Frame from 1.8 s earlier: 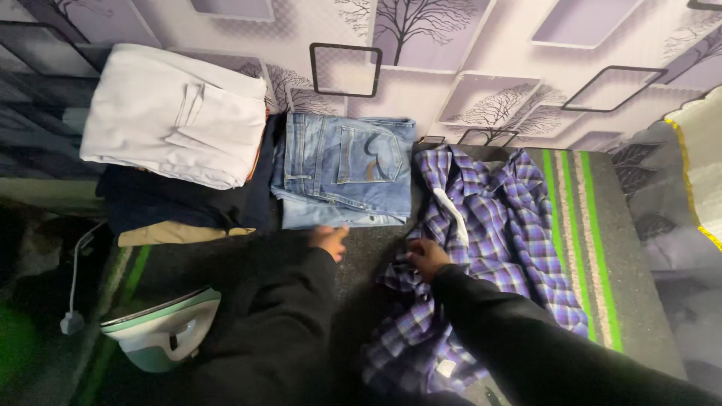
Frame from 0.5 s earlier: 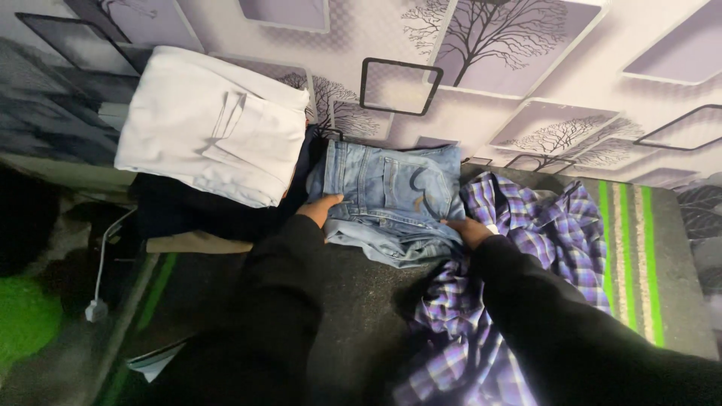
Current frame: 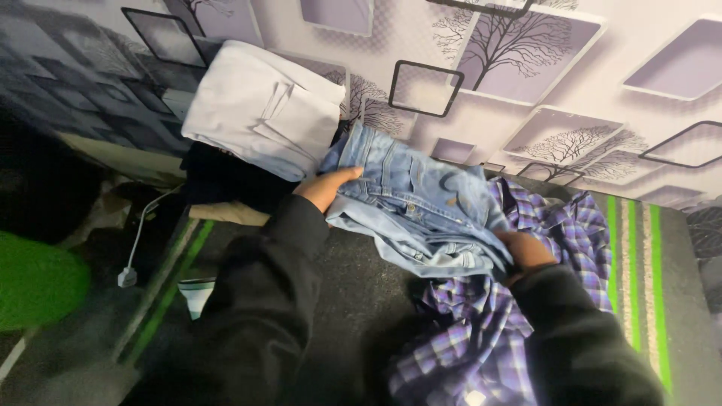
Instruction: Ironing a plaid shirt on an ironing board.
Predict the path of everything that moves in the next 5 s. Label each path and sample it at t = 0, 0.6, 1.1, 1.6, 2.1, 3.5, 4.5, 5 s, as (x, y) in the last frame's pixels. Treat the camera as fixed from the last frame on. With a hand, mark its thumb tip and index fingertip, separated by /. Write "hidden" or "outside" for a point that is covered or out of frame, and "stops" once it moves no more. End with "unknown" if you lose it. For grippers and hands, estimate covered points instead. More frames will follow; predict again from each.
folded blue jeans stack: (417, 205) (251, 32) (269, 116) (279, 104) (286, 117) (278, 119) stops
purple plaid shirt: (502, 293) (502, 293) (502, 293) (502, 293) (502, 293) (567, 313) (510, 277) (511, 293)
left hand: (356, 171)/(347, 180) outside (196, 108)/(182, 122) (208, 95)/(202, 109) (232, 110)/(181, 94) (269, 53)/(276, 42) (327, 243)/(315, 249) (393, 374)/(372, 350)
right hand: (498, 267)/(484, 244) (352, 73)/(348, 53) (339, 132)/(333, 133) (346, 130)/(358, 106) (354, 147)/(360, 129) (566, 366)/(565, 361) (639, 362)/(627, 357) (567, 382)/(604, 357)

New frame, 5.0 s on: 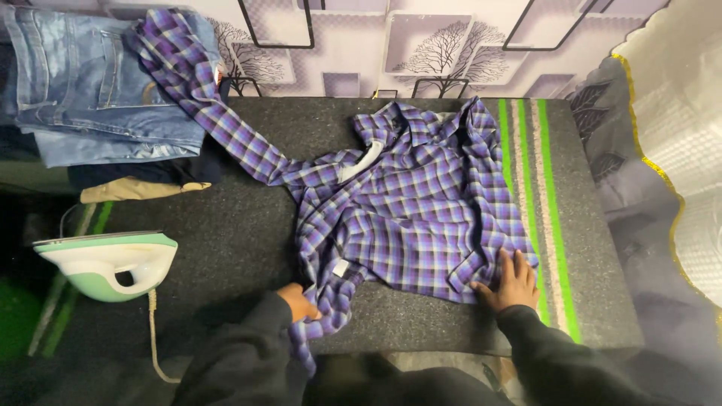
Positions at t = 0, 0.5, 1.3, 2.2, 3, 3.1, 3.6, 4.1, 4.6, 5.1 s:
purple plaid shirt: (412, 214) (411, 238) (419, 194) (404, 181) (393, 181) (378, 164) (358, 174) (393, 169) (372, 166) (378, 165)
left hand: (318, 315)/(302, 298) (271, 329)/(250, 308) (347, 154)/(338, 159) (328, 139)/(318, 142) (403, 126)/(395, 126) (416, 113)/(406, 115) (306, 151)/(316, 164) (412, 85)/(420, 83) (312, 229)/(280, 214) (260, 227)/(259, 239)
right hand: (474, 283)/(504, 253) (557, 273)/(562, 272) (441, 136)/(451, 102) (460, 104)/(467, 92) (473, 153)/(481, 153) (455, 136)/(455, 134) (418, 179)/(435, 189) (601, 109)/(593, 121) (447, 209)/(469, 182) (510, 209)/(502, 200)

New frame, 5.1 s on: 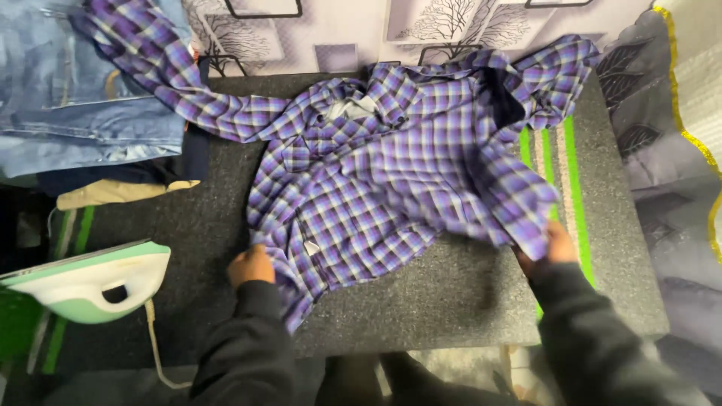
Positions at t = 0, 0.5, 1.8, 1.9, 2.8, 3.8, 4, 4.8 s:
purple plaid shirt: (389, 175) (432, 202) (422, 198) (419, 201) (428, 242) (424, 214) (406, 199) (407, 191)
left hand: (259, 243)/(259, 255) (263, 239)/(244, 247) (344, 283)/(309, 284) (353, 285)/(295, 293) (296, 368)/(290, 371) (383, 183)/(368, 166) (337, 132)/(326, 137) (337, 121)/(324, 116)
right hand: (540, 219)/(529, 208) (585, 270)/(558, 267) (559, 281)/(546, 278) (537, 271)/(531, 274) (544, 326)/(538, 324) (425, 139)/(418, 124) (428, 117)/(441, 100) (440, 106)/(455, 102)

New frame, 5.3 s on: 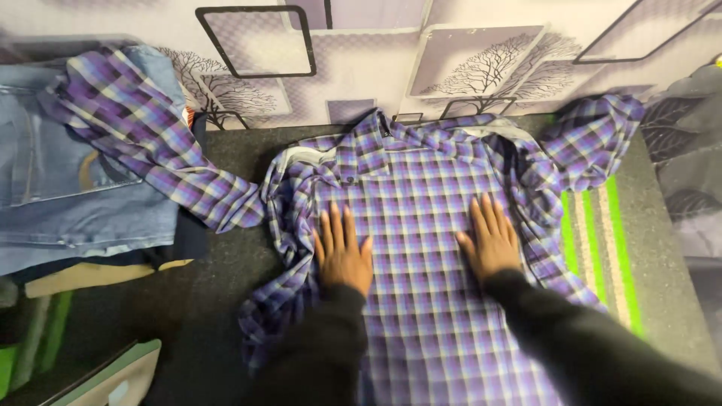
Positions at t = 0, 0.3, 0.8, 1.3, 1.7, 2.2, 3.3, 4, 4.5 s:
purple plaid shirt: (420, 259) (424, 288) (430, 325) (426, 334) (424, 335) (424, 348) (421, 261) (418, 248) (410, 275)
left hand: (371, 238)/(345, 209) (351, 312)/(323, 283) (313, 391)/(284, 368) outside outside outside (344, 158)/(322, 155) (331, 145)/(309, 154) (372, 324)/(349, 289)
right hand: (460, 236)/(480, 201) (508, 283)/(532, 254) (541, 365)/(570, 340) (563, 403)/(584, 398) (569, 395)/(578, 397) outside/(501, 376) (450, 144)/(480, 141) (475, 139)/(489, 135) (449, 299)/(472, 267)

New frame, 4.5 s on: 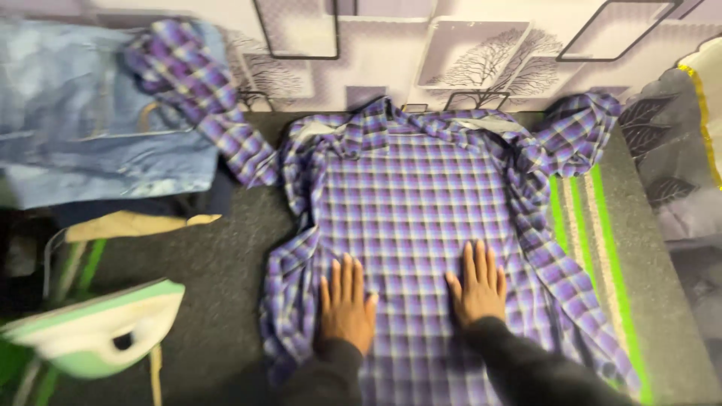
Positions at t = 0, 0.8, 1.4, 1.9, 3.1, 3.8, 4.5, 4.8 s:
purple plaid shirt: (412, 242) (419, 287) (424, 284) (424, 271) (417, 268) stops
white and green corded iron: (102, 330) (102, 330) (102, 330) (102, 330) (102, 330) (93, 297) (336, 314) (387, 313)
left hand: (376, 295)/(355, 261) (292, 401)/(288, 390) outside outside (192, 399)/(170, 395) outside (122, 356)/(104, 383) (267, 385)/(239, 381)
right hand: (449, 276)/(471, 246) outside/(398, 390) (478, 398)/(498, 376) (557, 366)/(575, 375) (186, 370)/(196, 349) (116, 326)/(134, 306) (347, 293)/(346, 307) (385, 275)/(390, 295)

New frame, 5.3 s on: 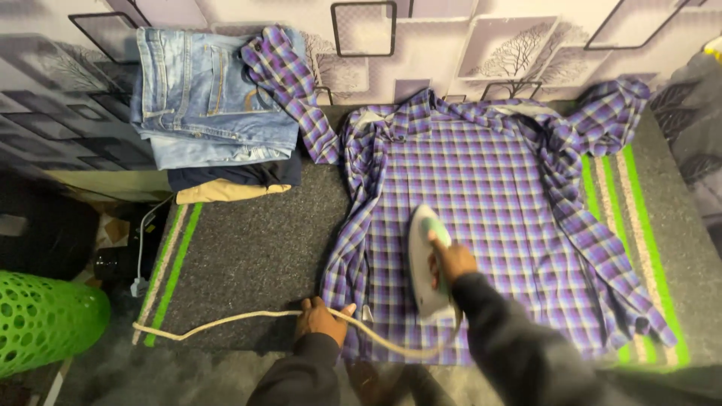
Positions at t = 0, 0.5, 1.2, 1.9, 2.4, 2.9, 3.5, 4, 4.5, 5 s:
white and green corded iron: (432, 265) (404, 266) (437, 260) (437, 255) (436, 255) (436, 261) (520, 270) (525, 242) (573, 320) (588, 338)
left hand: (353, 304)/(318, 305) (352, 300)/(321, 304) (352, 302)/(323, 303) (350, 304)/(323, 302) (348, 306)/(320, 302) (348, 310)/(319, 308) (336, 315)/(321, 305) (335, 315)/(316, 308) (330, 307)/(307, 300) (292, 284)/(257, 274)
right hand: (432, 236)/(432, 264) (398, 245)/(408, 270) (433, 235)/(441, 260) (435, 255)/(451, 244) (433, 256)/(454, 251) (436, 243)/(451, 253) (536, 249)/(544, 276) (538, 219)/(533, 242) (593, 304)/(593, 330) (601, 325)/(599, 348)

